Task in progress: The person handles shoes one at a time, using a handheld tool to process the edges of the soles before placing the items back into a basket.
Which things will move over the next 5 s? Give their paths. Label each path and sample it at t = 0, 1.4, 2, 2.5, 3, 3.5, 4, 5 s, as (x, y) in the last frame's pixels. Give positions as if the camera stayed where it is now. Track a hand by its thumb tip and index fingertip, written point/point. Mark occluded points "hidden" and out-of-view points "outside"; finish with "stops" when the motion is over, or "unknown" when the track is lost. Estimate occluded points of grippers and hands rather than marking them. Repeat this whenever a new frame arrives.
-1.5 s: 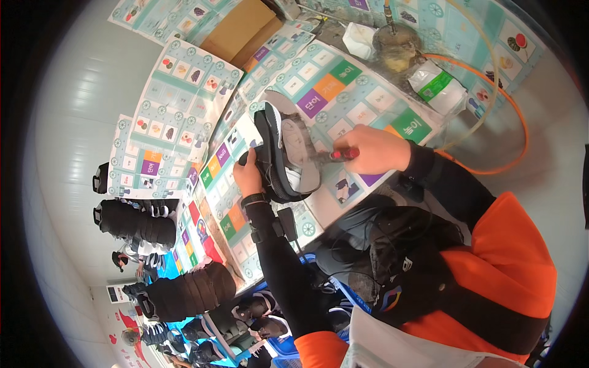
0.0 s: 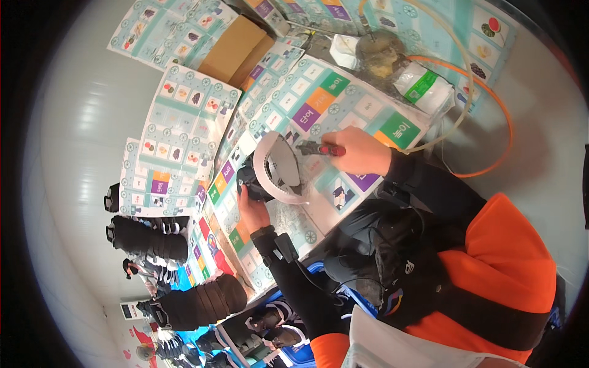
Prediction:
black shoe upper with grey lining: (271, 170) (278, 200) (283, 209) (284, 209) (260, 205) (276, 192) (216, 204) (285, 161)
red and black glue spray gun: (322, 149) (310, 172) (318, 187) (318, 174) (334, 168) (348, 148) (352, 138) (340, 157)
left hand: (243, 187)/(242, 178) (235, 194)/(245, 188) (245, 195)/(248, 193) (245, 196)/(250, 197) (229, 195)/(225, 194) (246, 188)/(243, 193) (181, 212)/(173, 203) (294, 126)/(283, 128)
right hand: (335, 155)/(332, 152) (327, 175)/(323, 175) (333, 191)/(324, 194) (334, 182)/(328, 180) (345, 183)/(334, 173) (358, 162)/(352, 159) (359, 153)/(356, 147) (354, 158)/(352, 154)

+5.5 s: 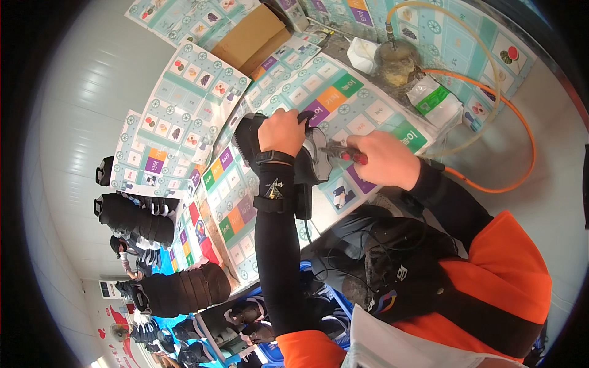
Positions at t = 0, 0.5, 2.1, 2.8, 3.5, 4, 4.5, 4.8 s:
black shoe upper with grey lining: (290, 155) (289, 153) (273, 171) (270, 181) (260, 197) (278, 204) (269, 191) (280, 173)
red and black glue spray gun: (344, 154) (353, 160) (337, 170) (336, 183) (364, 120) (377, 130) (371, 125) (363, 132)
left hand: (304, 121)/(294, 122) (279, 126)/(280, 123) (295, 199)/(284, 185) (300, 205)/(287, 193) (226, 234)/(229, 228) (239, 247)/(238, 238) (248, 218)/(231, 209) (257, 173)/(250, 169)
right hand: (362, 162)/(360, 155) (365, 168)/(362, 162) (351, 175)/(348, 175) (352, 189)/(346, 188) (361, 138)/(364, 115) (308, 164)/(309, 176) (382, 132)/(381, 121) (371, 145)/(368, 135)

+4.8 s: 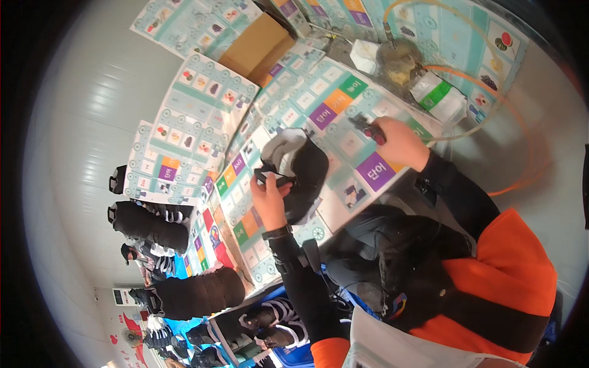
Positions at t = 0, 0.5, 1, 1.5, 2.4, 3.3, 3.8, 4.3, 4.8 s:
black shoe upper with grey lining: (293, 175) (294, 174) (287, 176) (277, 166) (282, 170) (258, 182) (323, 321) outside hidden
red and black glue spray gun: (370, 130) (364, 164) (369, 164) (376, 157) (377, 166) (368, 168) (352, 126) (366, 124) (366, 124)
left hand: (269, 175)/(263, 172) (270, 174)/(261, 172) (259, 182)/(246, 177) (242, 158)/(238, 148) (254, 159)/(258, 147) (234, 188)/(232, 175) (317, 343)/(317, 339) outside (183, 309)/(162, 316)
right hand: (379, 143)/(376, 133) (367, 177)/(364, 174) (382, 175)/(373, 170) (380, 174)/(378, 167) (385, 183)/(380, 173) (375, 178)/(367, 168) (361, 134)/(345, 113) (335, 194)/(322, 192) (339, 197)/(332, 194)

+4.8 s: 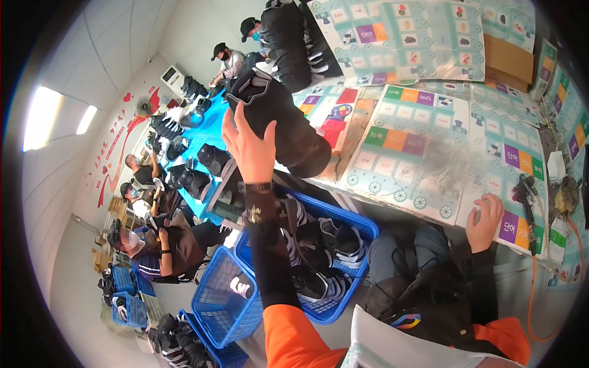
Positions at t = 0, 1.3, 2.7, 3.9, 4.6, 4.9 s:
black shoe upper with grey lining: (258, 97) (248, 77) (392, 273) (391, 271) (395, 279) (399, 278)
left hand: (275, 122)/(246, 102) (238, 79)/(229, 77) (361, 260)/(361, 259) (357, 258)/(358, 264) (357, 257)/(365, 260) (366, 254)/(372, 249)
right hand: (478, 210)/(481, 204) (476, 214)/(478, 210) (398, 242)/(400, 241) (397, 245)/(400, 245) (398, 239)/(399, 242) (398, 271)/(389, 249)

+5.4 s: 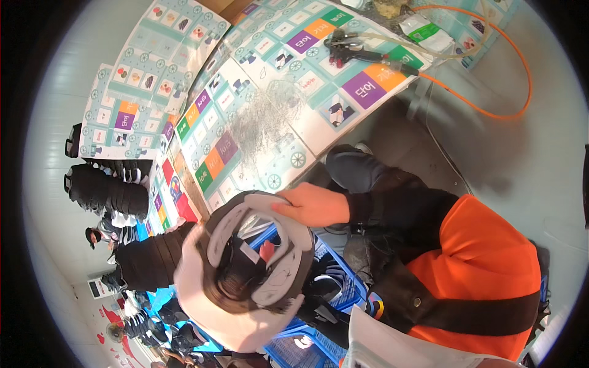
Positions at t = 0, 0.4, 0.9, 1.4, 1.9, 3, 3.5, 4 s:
red and black glue spray gun: (350, 51) (350, 51) (350, 51) (341, 45) (332, 52) (329, 55) (326, 69) (327, 79)
black shoe upper with grey lining: (247, 269) (268, 212) (245, 103) (255, 96) (262, 85) (266, 75) (263, 77) (264, 80)
left hand: (242, 284)/(229, 276) (242, 238)/(231, 229) (205, 121)/(202, 118) (219, 99)/(218, 102) (224, 84)/(220, 89) (231, 81)/(227, 85) (229, 77)/(225, 83) (230, 76)/(223, 81)
right hand: (274, 208)/(276, 205) (307, 169)/(310, 174) (356, 72)/(352, 54) (355, 62)/(352, 47) (347, 66)/(345, 53) (346, 62)/(331, 57) (347, 70)/(331, 69) (349, 82)/(338, 79)

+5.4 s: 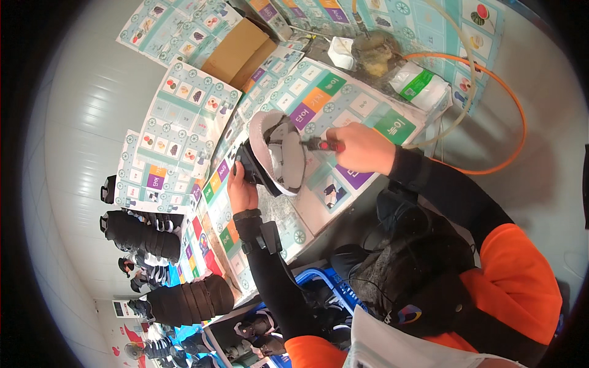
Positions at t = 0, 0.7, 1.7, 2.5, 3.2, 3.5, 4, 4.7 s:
red and black glue spray gun: (324, 145) (311, 162) (322, 156) (312, 159) (314, 165) (319, 171) (334, 168) (361, 122)
black shoe upper with grey lining: (274, 154) (271, 167) (272, 192) (280, 180) (278, 184) (278, 185) (271, 183) (244, 186)
left hand: (237, 162)/(241, 154) (235, 175)/(233, 161) (243, 176)/(241, 180) (242, 162)/(246, 163) (242, 166)/(245, 167) (242, 166)/(245, 167) (237, 161)/(238, 160) (218, 176)/(210, 172)
right hand: (342, 149)/(337, 150) (329, 164)/(324, 164) (337, 170)/(331, 163) (329, 162)/(329, 162) (331, 174)/(328, 170) (337, 175)/(334, 175) (347, 184)/(340, 177) (371, 147)/(361, 132)

